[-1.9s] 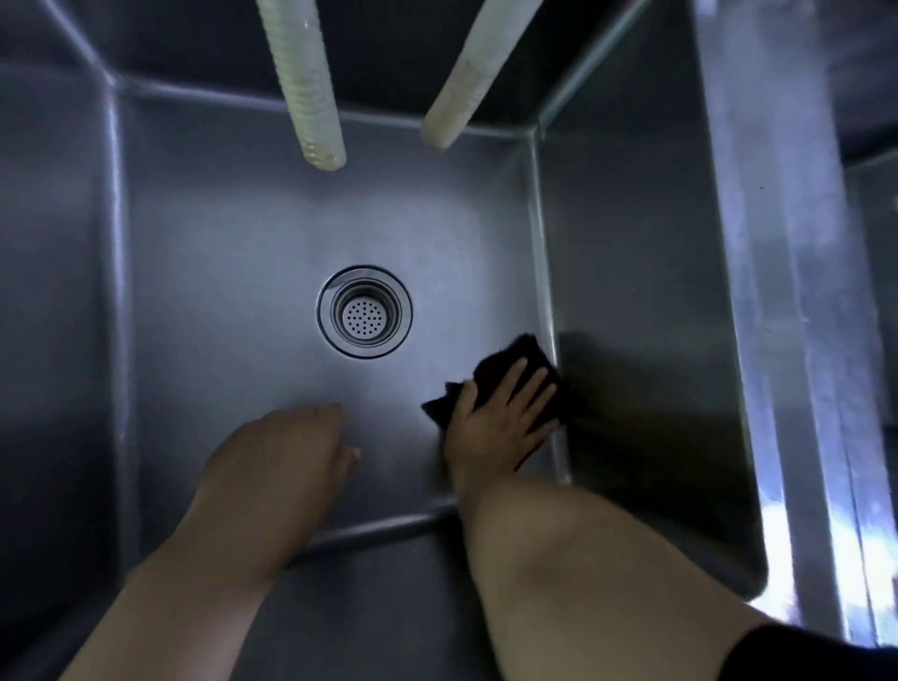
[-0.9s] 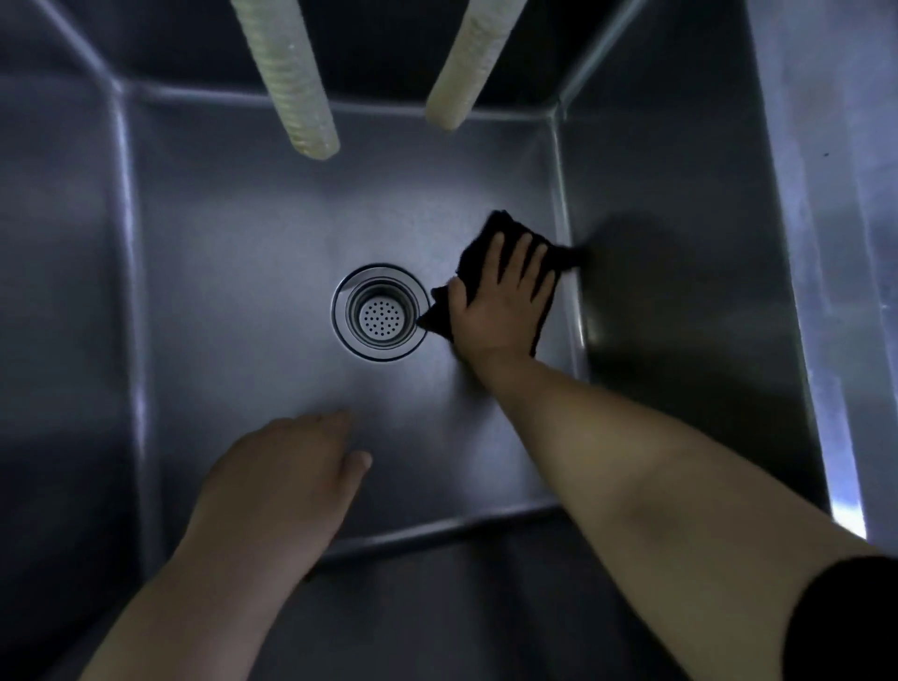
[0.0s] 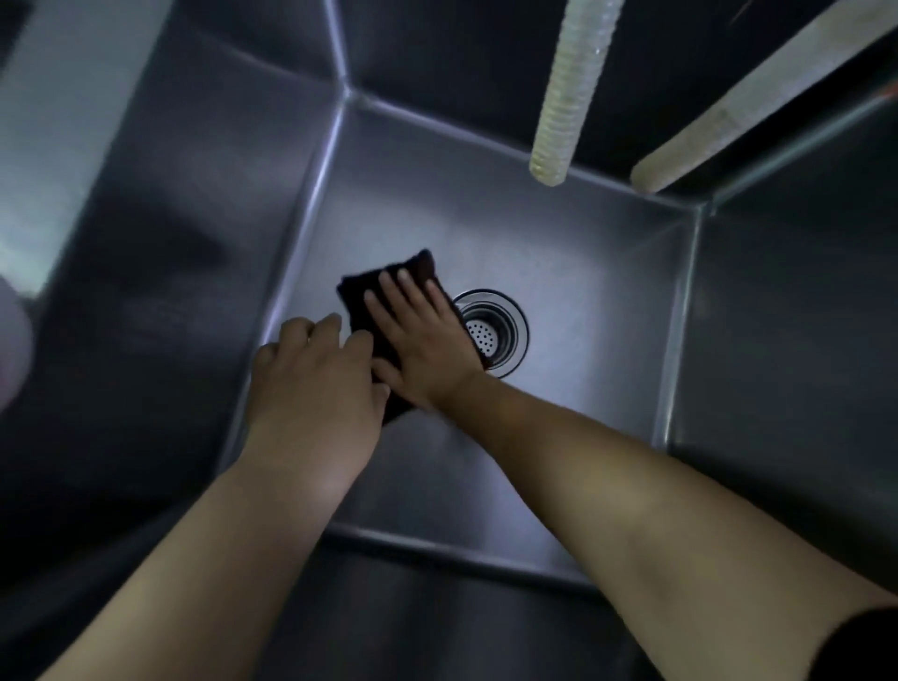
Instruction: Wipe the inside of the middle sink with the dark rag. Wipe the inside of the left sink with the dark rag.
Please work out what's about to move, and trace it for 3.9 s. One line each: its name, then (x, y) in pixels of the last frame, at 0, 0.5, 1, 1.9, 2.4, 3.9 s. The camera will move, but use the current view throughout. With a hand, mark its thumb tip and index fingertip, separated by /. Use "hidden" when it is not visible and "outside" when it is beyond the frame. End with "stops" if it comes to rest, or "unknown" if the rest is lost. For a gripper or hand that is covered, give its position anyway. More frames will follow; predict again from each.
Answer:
dark rag: (400, 320) (563, 300) (451, 446) (594, 567) hidden outside
left hand: (385, 367)/(372, 321) (386, 370)/(363, 334) (372, 366)/(358, 334) (405, 667)/(337, 450) unknown
right hand: (376, 359)/(375, 295) (533, 320)/(548, 266) (426, 492)/(411, 423) (612, 623)/(586, 508) unknown

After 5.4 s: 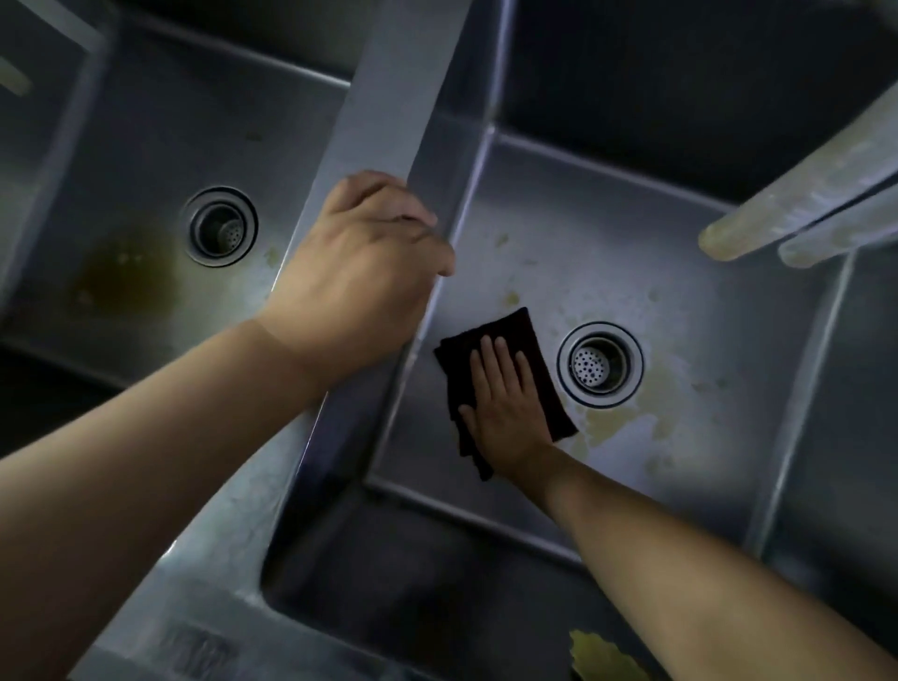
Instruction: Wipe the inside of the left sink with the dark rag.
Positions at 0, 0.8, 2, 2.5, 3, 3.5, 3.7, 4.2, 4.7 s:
dark rag: (500, 386) (481, 332) (499, 438) (535, 289) (675, 276) (677, 449) (599, 448) (587, 305) (690, 376)
left hand: (412, 270)/(441, 271) (412, 265)/(425, 275) (401, 286)/(418, 287) (416, 272)/(425, 291) (408, 278)/(416, 299) (405, 308)/(419, 311) (418, 305)/(419, 301) (498, 401)/(502, 372) (479, 420)/(498, 352)
right hand: (463, 405)/(479, 351) (450, 362)/(431, 317) (474, 467)/(462, 414) (503, 306)/(504, 255) (638, 270)/(670, 231) (634, 447)/(663, 411) (560, 467)/(564, 410) (558, 325)/(564, 277) (653, 379)/(685, 336)

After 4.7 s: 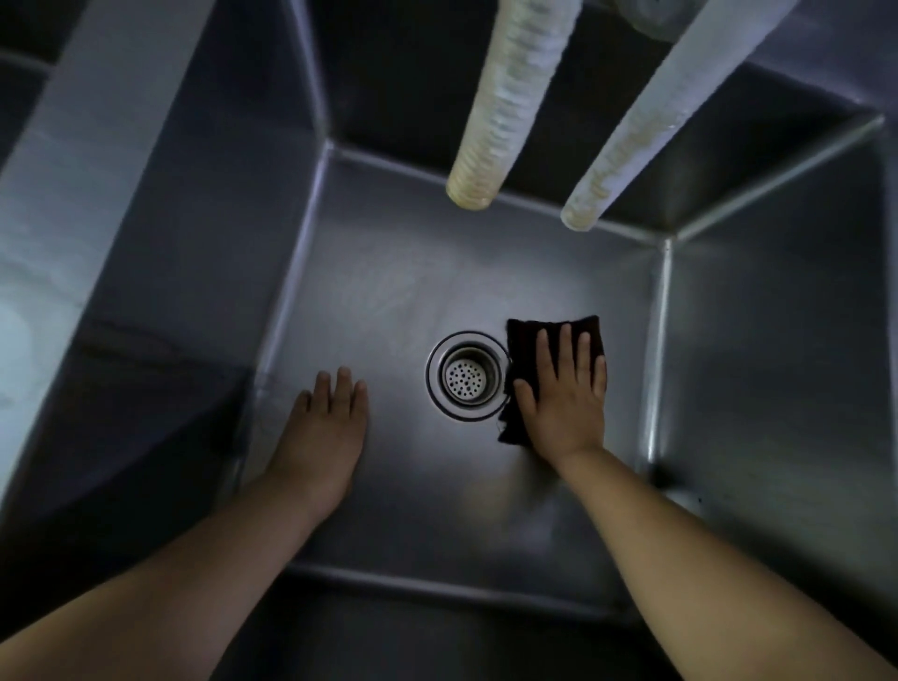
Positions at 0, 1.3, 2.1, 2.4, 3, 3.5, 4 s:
dark rag: (554, 372) (496, 246) (589, 383) (545, 390) (597, 327) (463, 488) (508, 507)
left hand: (343, 455)/(356, 374) (341, 473)/(355, 373) (348, 474)/(357, 374) (349, 458)/(361, 373) (352, 484)/(359, 376) (353, 478)/(360, 375) (353, 486)/(358, 377)
right hand: (520, 380)/(545, 334) (464, 256)/(467, 208) (557, 382)/(586, 344) (502, 385)/(542, 349) (563, 327)/(592, 287) (428, 532)/(428, 458) (491, 542)/(459, 487)

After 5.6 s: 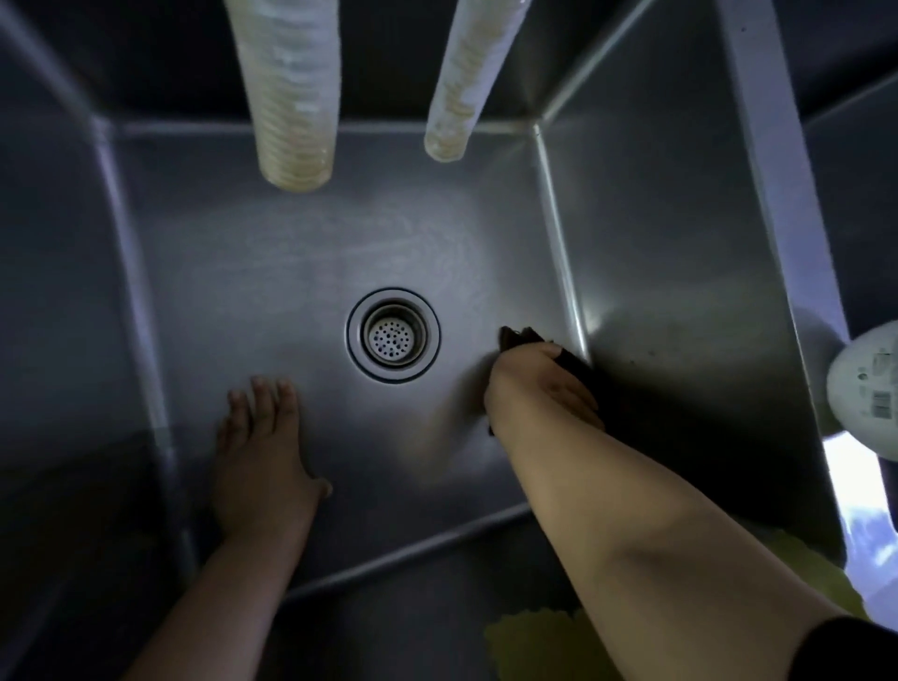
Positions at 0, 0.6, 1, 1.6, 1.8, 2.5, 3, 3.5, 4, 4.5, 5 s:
dark rag: (550, 372) (440, 327) (412, 354) (427, 358) (427, 351) (427, 339) (441, 339) (492, 255) (332, 285) (454, 404) (423, 223)
left hand: (334, 477)/(278, 374) (333, 481)/(280, 370) (328, 480)/(280, 370) (328, 476)/(279, 368) (325, 476)/(274, 369) (358, 417)/(368, 307) (345, 413)/(366, 306) (342, 404)/(360, 290) (277, 448)/(235, 421) (288, 475)/(244, 458) (252, 416)/(206, 378)
right hand: (553, 353)/(577, 388) (406, 348)/(403, 292) (366, 350)/(380, 339) (383, 369)/(388, 360) (376, 364)/(381, 354) (366, 367)/(365, 310) (406, 366)/(400, 347) (459, 274)/(475, 226) (302, 334)/(275, 273) (452, 456)/(413, 412) (378, 248)/(384, 188)

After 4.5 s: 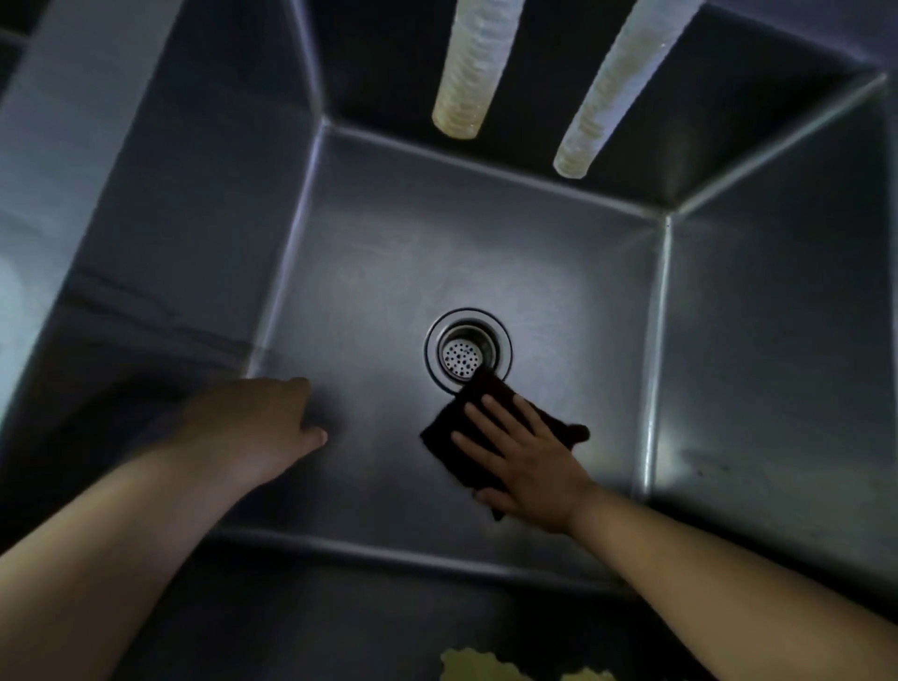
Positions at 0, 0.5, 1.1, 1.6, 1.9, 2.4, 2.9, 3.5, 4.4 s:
dark rag: (498, 438) (530, 267) (347, 304) (431, 218) (552, 262) (521, 412) (375, 375) (462, 471) (559, 463)
left hand: (335, 420)/(308, 392) (330, 358)/(311, 317) (328, 362)/(310, 321) (327, 364)/(300, 330) (333, 365)/(304, 336) (304, 353)/(297, 334) (291, 347)/(282, 328) (298, 373)/(280, 336) (297, 381)/(279, 337)
right hand: (477, 487)/(457, 429) (483, 275)/(507, 229) (312, 344)/(305, 298) (399, 235)/(398, 189) (516, 275)/(528, 228) (479, 441)/(484, 382) (322, 410)/(331, 344) (443, 514)/(410, 471) (524, 507)/(526, 436)

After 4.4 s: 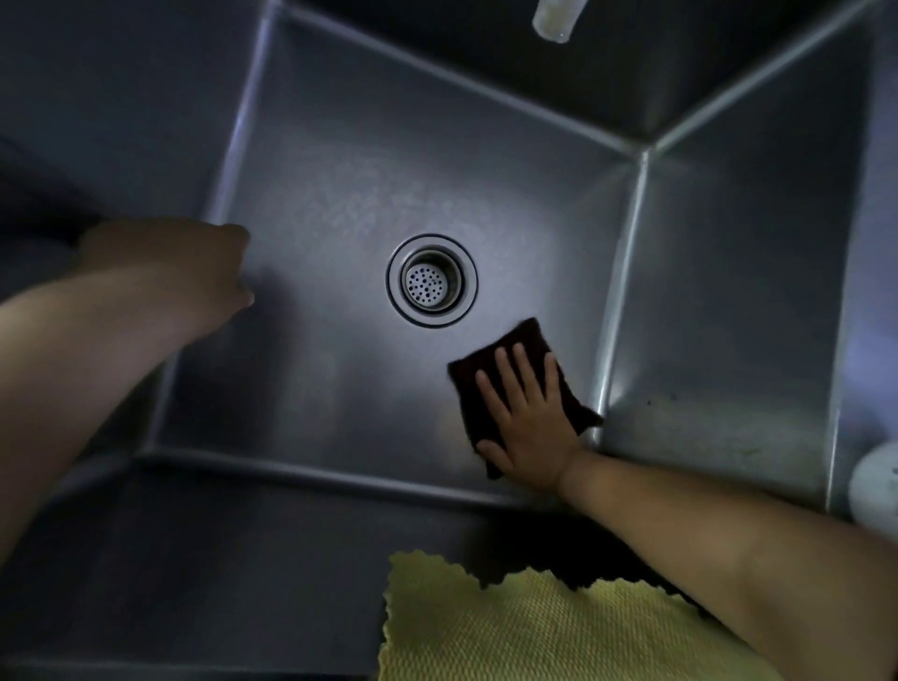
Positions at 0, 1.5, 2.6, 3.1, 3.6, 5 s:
dark rag: (518, 395) (493, 403) (384, 352) (531, 220) (318, 78) (459, 399)
left hand: (243, 294)/(222, 246) (285, 276)/(281, 234) (273, 261)/(268, 227) (259, 253)/(266, 211) (256, 245)/(263, 198) (116, 126)/(132, 82)
right hand: (481, 436)/(487, 368) (451, 448)/(451, 377) (360, 395)/(335, 341) (491, 233)/(507, 180) (266, 99)/(274, 37) (430, 451)/(409, 392)

